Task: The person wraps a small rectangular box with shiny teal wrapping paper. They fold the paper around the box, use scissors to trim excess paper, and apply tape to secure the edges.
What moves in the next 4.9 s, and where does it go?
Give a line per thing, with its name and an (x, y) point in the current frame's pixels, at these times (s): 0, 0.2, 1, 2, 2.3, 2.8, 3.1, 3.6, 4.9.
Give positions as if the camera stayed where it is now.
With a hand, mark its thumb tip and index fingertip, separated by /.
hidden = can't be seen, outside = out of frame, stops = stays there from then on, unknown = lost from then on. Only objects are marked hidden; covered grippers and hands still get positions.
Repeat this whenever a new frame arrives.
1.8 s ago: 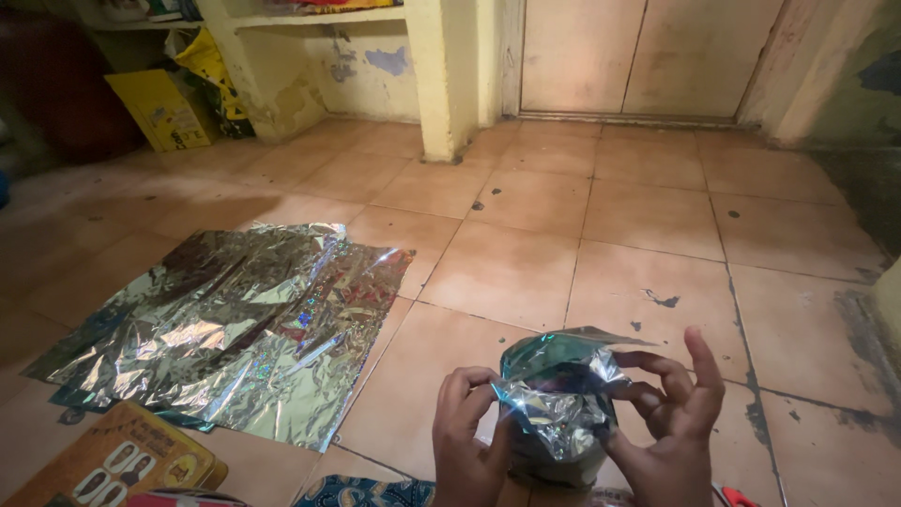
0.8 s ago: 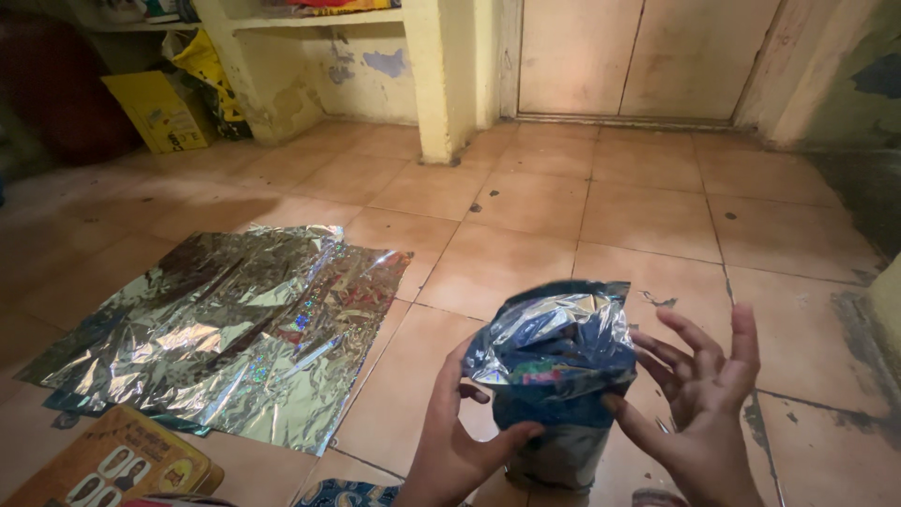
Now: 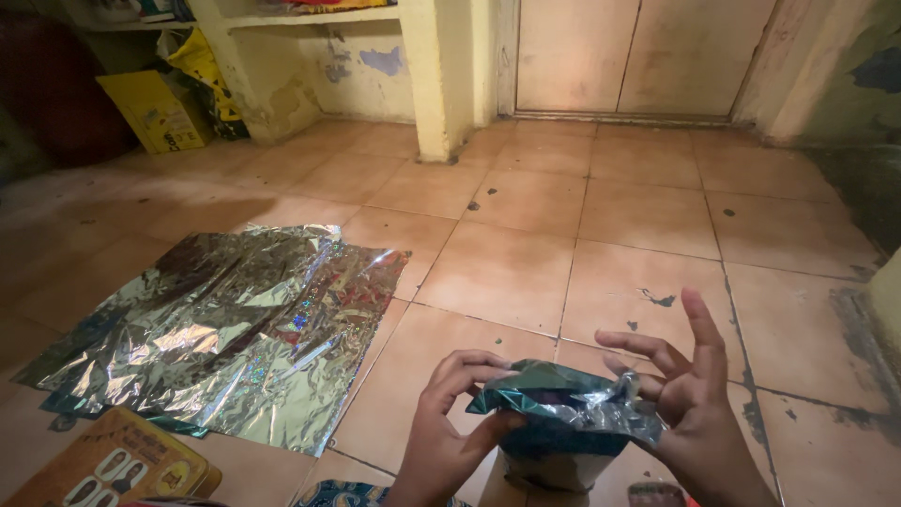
box wrapped in shiny teal paper: (560, 425) (561, 425) (566, 413) (583, 414) (580, 412) (584, 406) (579, 408) (576, 405) (567, 410)
left hand: (521, 418)/(509, 381) (518, 402)/(510, 384) (504, 373)/(511, 399) (550, 408)/(531, 398) (539, 397)/(534, 397) (536, 384)/(534, 385) (534, 391)/(523, 370) (557, 406)/(505, 356) (548, 422)/(500, 395)
right hand: (608, 414)/(687, 289) (614, 408)/(682, 294) (638, 368)/(721, 299) (647, 367)/(721, 305) (636, 362)/(706, 301) (627, 380)/(715, 299) (630, 377)/(723, 299) (628, 366)/(720, 294) (627, 420)/(671, 305)

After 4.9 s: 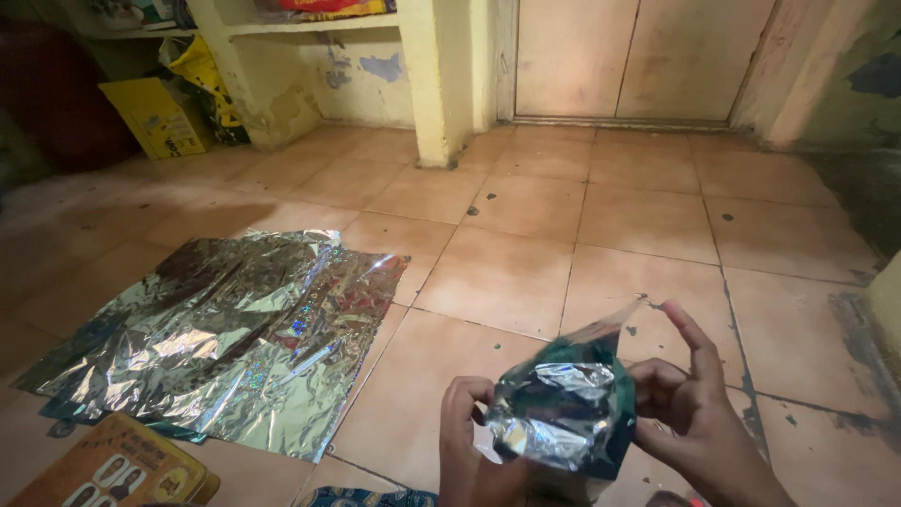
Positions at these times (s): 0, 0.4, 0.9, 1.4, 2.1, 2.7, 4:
box wrapped in shiny teal paper: (566, 415) (557, 403) (555, 399) (551, 399) (556, 389) stops
small roll of clear tape: (667, 501) (649, 501) (625, 500) (604, 498) hidden hidden hidden
left hand: (546, 428)/(498, 400) (549, 427)/(505, 382) (509, 394)/(497, 377) (512, 395)/(494, 389) (533, 401)/(523, 392) (540, 409)/(529, 396) (533, 402)/(517, 394)
right hand: (626, 425)/(668, 310) (641, 412)/(669, 311) (600, 400)/(676, 316) (591, 406)/(666, 335) (583, 427)/(646, 364) (578, 426)/(629, 370) (669, 392)/(759, 347)

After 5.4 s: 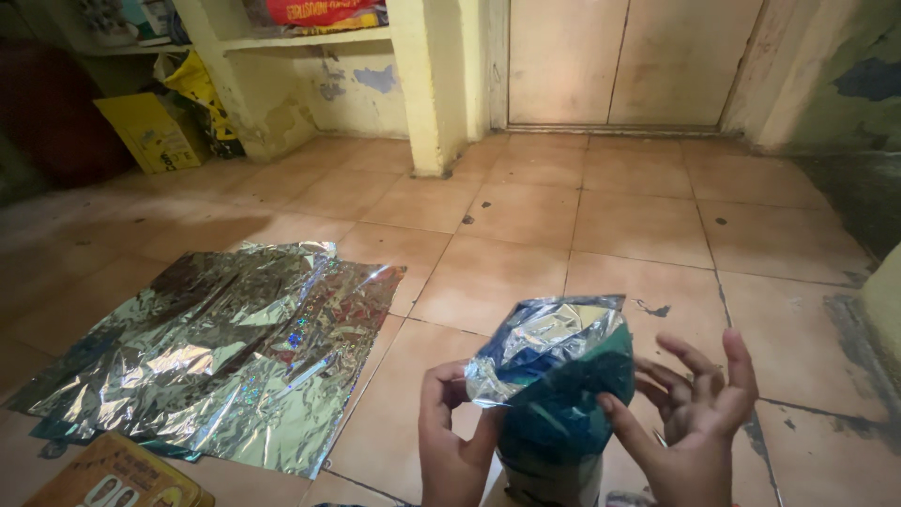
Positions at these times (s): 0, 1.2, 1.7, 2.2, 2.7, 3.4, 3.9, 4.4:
box wrapped in shiny teal paper: (555, 403) (549, 409) (553, 412) (554, 420) (553, 423) (554, 420) (559, 425) (560, 432)
small roll of clear tape: (626, 500) (636, 490) (635, 489) (606, 489) (613, 492) (624, 483) (629, 483) (637, 488)
left hand: (503, 402)/(475, 369) (488, 362)/(508, 378) (487, 361)/(525, 363) (508, 369)/(536, 362) (511, 369)/(541, 369) (544, 411)/(531, 391) (535, 390)/(535, 387) (536, 391)/(527, 391)
right hand: (613, 404)/(733, 336) (619, 380)/(683, 320) (623, 372)/(674, 320) (595, 380)/(659, 315) (593, 379)/(655, 310) (606, 379)/(665, 312) (605, 373)/(656, 332) (596, 380)/(645, 339)

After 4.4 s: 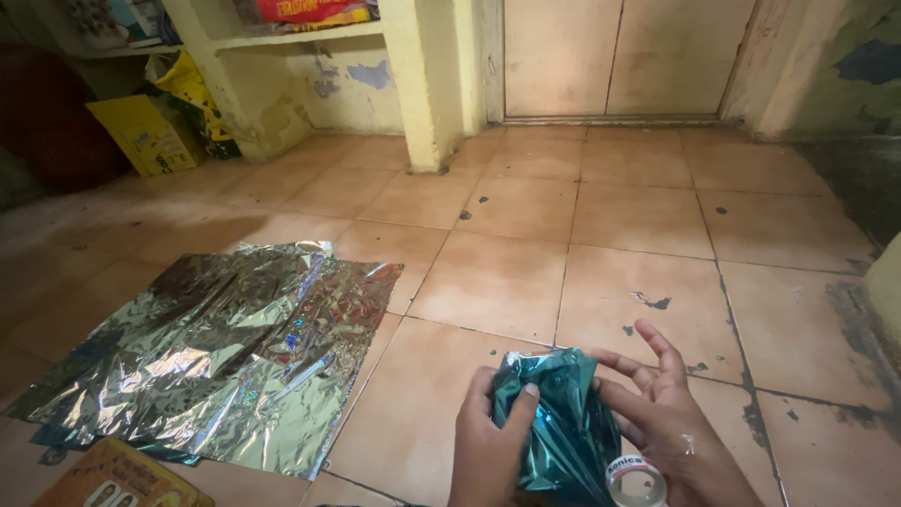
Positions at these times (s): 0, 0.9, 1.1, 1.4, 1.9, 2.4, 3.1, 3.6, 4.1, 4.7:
box wrapped in shiny teal paper: (558, 428) (550, 451) (544, 462) (545, 481) (555, 432) (549, 419) stops
small roll of clear tape: (636, 483) (644, 500) outside hidden hidden hidden hidden hidden outside (662, 500)
left hand: (533, 387)/(524, 388) (524, 402)/(546, 407) (518, 415)/(557, 422) (508, 445)/(521, 426) (544, 468)/(496, 403) (541, 486)/(548, 477) (543, 487)/(549, 440) (551, 501)/(562, 488) (583, 493)/(557, 487) (573, 476)/(560, 473)
right hand: (594, 375)/(643, 333) (598, 413)/(635, 360) (590, 436)/(624, 371) (582, 477)/(626, 398) (602, 468)/(634, 379) (589, 469)/(634, 390) (627, 504)/(623, 418) (620, 500)/(611, 416) (609, 456)/(627, 402) (650, 425)/(662, 405)

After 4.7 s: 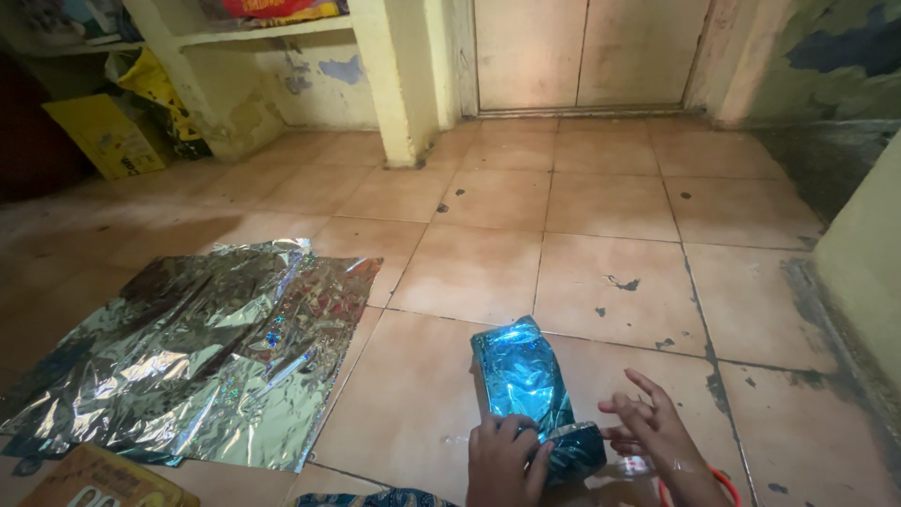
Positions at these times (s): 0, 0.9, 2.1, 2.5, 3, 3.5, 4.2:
small roll of clear tape: (633, 466) (611, 485) outside outside (590, 501) stops
left hand: (549, 448)/(537, 447) (550, 453)/(542, 443) (543, 452)/(542, 430) (534, 493)/(516, 461) (517, 465)/(508, 454) (517, 460)/(515, 445) (515, 453)/(507, 436)
right hand: (620, 397)/(632, 378) (583, 429)/(609, 385) (557, 464)/(549, 372) (556, 459)/(555, 367) (548, 445)/(562, 361) (552, 446)/(560, 362) (552, 440)/(578, 355)

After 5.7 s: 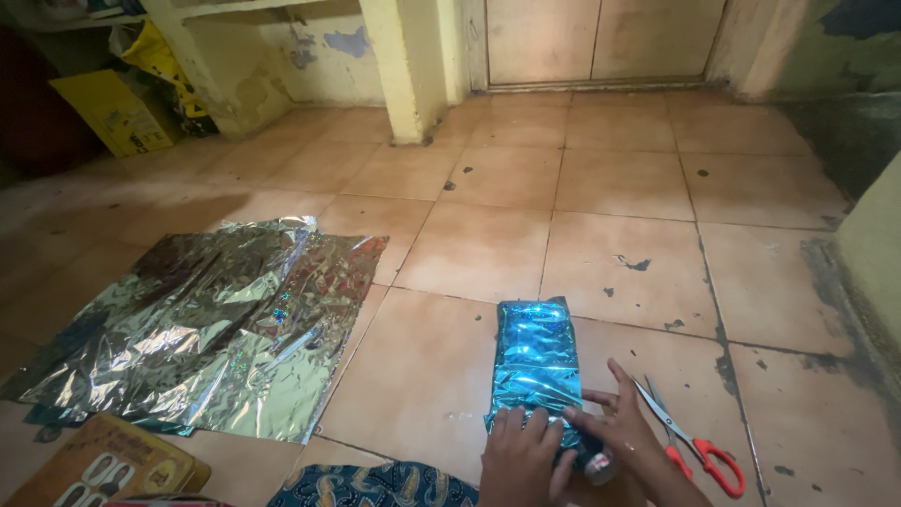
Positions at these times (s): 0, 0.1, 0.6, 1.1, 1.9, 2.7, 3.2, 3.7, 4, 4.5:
small roll of clear tape: (598, 465) (608, 465) (623, 434) (613, 434) (598, 459) (594, 453) (585, 462) (583, 467) (580, 466) (596, 459)
left hand: (570, 459)/(558, 419) (570, 460)/(557, 426) (573, 472)/(559, 419) (575, 471)/(555, 421) (573, 471)/(562, 428) (570, 455)/(558, 422) (554, 439)/(535, 411) (552, 428)/(535, 422) (546, 428)/(530, 417) (536, 430)/(527, 429)
right hand: (570, 413)/(613, 363) (579, 406)/(620, 365) (607, 364)/(577, 370) (601, 362)/(571, 362) (561, 398)/(554, 367) (566, 390)/(559, 374) (554, 399)/(553, 390) (549, 407)/(549, 397) (549, 410)/(551, 394) (569, 414)/(568, 394)

